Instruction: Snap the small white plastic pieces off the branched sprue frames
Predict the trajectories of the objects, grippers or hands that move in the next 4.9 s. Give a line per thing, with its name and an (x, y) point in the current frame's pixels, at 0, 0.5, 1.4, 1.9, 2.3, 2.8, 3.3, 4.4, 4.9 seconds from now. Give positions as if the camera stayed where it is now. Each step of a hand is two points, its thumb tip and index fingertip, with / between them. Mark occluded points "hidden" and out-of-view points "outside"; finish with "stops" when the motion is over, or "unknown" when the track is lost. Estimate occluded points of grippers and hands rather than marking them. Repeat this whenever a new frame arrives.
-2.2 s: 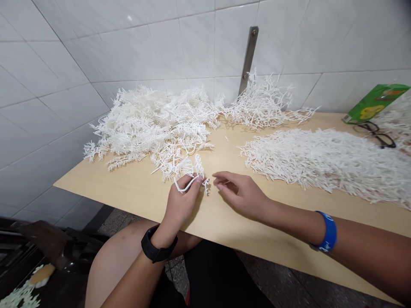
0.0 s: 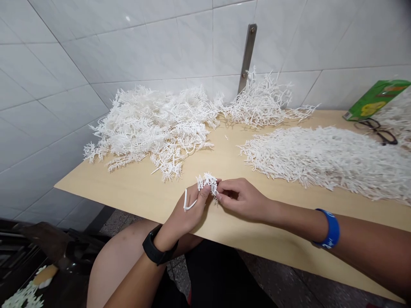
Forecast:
white branched plastic sprue: (203, 187) (193, 181) (204, 188) (190, 179) (204, 185) (202, 184) (188, 178) (200, 183) (194, 179)
left hand: (210, 185)/(220, 184) (199, 175)/(209, 185) (215, 189)/(223, 174) (191, 173)/(209, 180) (212, 187)/(219, 173) (205, 186)/(212, 190) (196, 171)/(207, 185) (206, 179)/(215, 181) (199, 175)/(210, 171)
right hand: (218, 198)/(226, 205) (223, 201)/(232, 206) (213, 193)/(214, 198) (215, 199)/(231, 212) (213, 194)/(210, 196) (214, 201)/(232, 216) (221, 215)/(239, 219) (222, 194)/(225, 201) (228, 180)/(221, 178)

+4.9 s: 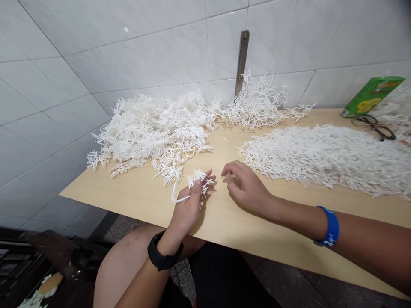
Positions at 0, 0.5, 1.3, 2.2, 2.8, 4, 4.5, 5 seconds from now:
white branched plastic sprue: (195, 183) (200, 184) (208, 188) (202, 189) (179, 180) (178, 185) (183, 187) (191, 182)
left hand: (200, 179)/(211, 174) (207, 182)/(217, 180) (211, 189)/(221, 177) (211, 188)/(218, 172) (183, 173)/(201, 182) (177, 173)/(192, 172) (186, 174)/(200, 176) (196, 177)/(208, 175)
right hand: (228, 182)/(222, 181) (219, 197)/(225, 204) (216, 195)/(221, 204) (211, 201)/(212, 199) (222, 204)/(221, 212) (215, 157)/(219, 145) (223, 151)/(229, 140) (204, 185)/(207, 196)

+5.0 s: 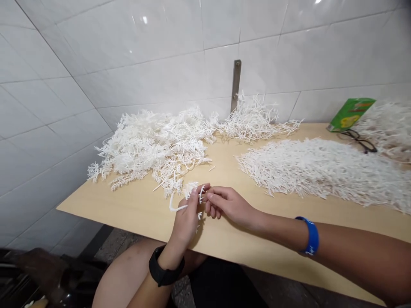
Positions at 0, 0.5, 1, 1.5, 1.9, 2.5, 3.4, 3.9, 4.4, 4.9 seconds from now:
white branched plastic sprue: (191, 193) (197, 193) (200, 203) (210, 182) (206, 185) (213, 195) (201, 190) (200, 188) (202, 56) hidden
left hand: (197, 188)/(208, 186) (205, 192)/(209, 187) (214, 206)/(215, 219) (193, 190)/(190, 178) (204, 195)/(211, 181) (210, 199)/(227, 196) (200, 191)/(212, 191) (199, 193)/(198, 189) (231, 131)/(225, 116) (213, 202)/(226, 197)
right hand: (204, 196)/(207, 207) (206, 193)/(210, 204) (214, 204)/(198, 200) (209, 190)/(206, 184) (204, 197)/(201, 200) (200, 222)/(209, 241) (204, 222)/(219, 238) (202, 224)/(219, 239) (200, 223)/(217, 234) (204, 214)/(214, 231)

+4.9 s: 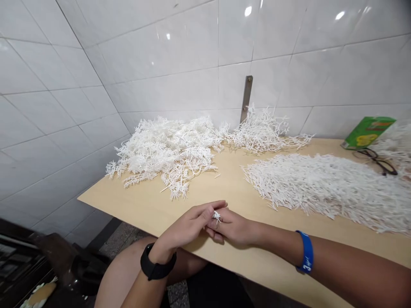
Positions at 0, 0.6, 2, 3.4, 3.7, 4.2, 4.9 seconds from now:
small cluster of white plastic pieces: (216, 216) (210, 216) (207, 217) hidden hidden hidden hidden
left hand: (214, 208)/(227, 204) (206, 200)/(218, 210) (197, 196)/(210, 202) (193, 194)/(195, 192) (188, 196)/(192, 191) (187, 198)/(192, 194) (196, 206)/(203, 201)
right hand: (205, 219)/(213, 237) (201, 229)/(218, 242) (202, 226)/(214, 243) (228, 177)/(224, 169) (207, 215)/(203, 210) (213, 233)/(215, 239) (191, 188)/(189, 191)

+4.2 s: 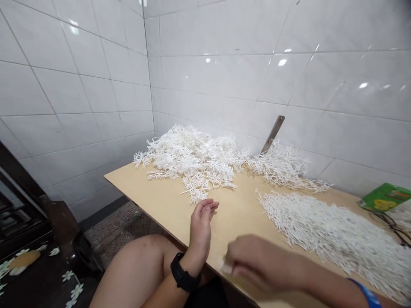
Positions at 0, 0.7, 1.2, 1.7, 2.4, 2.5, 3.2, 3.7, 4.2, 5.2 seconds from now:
white branched plastic sprue: (202, 184) (197, 189) (215, 206) (220, 218) (204, 204) (205, 203) (216, 200) (216, 198) (205, 194) (197, 197)
left hand: (210, 204)/(213, 203) (218, 215)/(224, 212) (202, 220)/(204, 204) (197, 205)/(201, 205) (182, 182)/(186, 174) (189, 187)/(194, 177) (219, 204)/(219, 210) (229, 213)/(226, 205) (209, 195)/(211, 199) (212, 206)/(211, 198)
right hand: (235, 245)/(234, 251) (208, 196)/(206, 199) (217, 242)/(208, 237) (238, 228)/(231, 213) (224, 226)/(220, 203) (223, 224)/(219, 202) (236, 208)/(233, 223) (232, 217)/(225, 235) (225, 241)/(214, 250) (232, 220)/(221, 211)

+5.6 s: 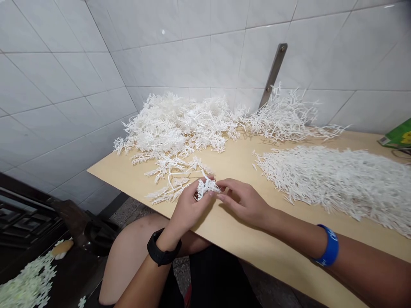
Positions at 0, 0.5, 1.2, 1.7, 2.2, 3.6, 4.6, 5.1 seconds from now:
left hand: (214, 191)/(215, 179) (214, 188)/(216, 194) (212, 184)/(212, 201) (211, 186)/(211, 192) (209, 187)/(207, 194) (215, 198)/(215, 188) (210, 190)/(214, 197) (208, 191)/(215, 192)
right hand: (220, 195)/(216, 189) (218, 200)/(226, 211) (220, 208)/(229, 220) (224, 193)/(238, 206) (225, 184)/(234, 197) (219, 202)/(224, 205) (220, 198)/(218, 205) (221, 193)/(222, 204)

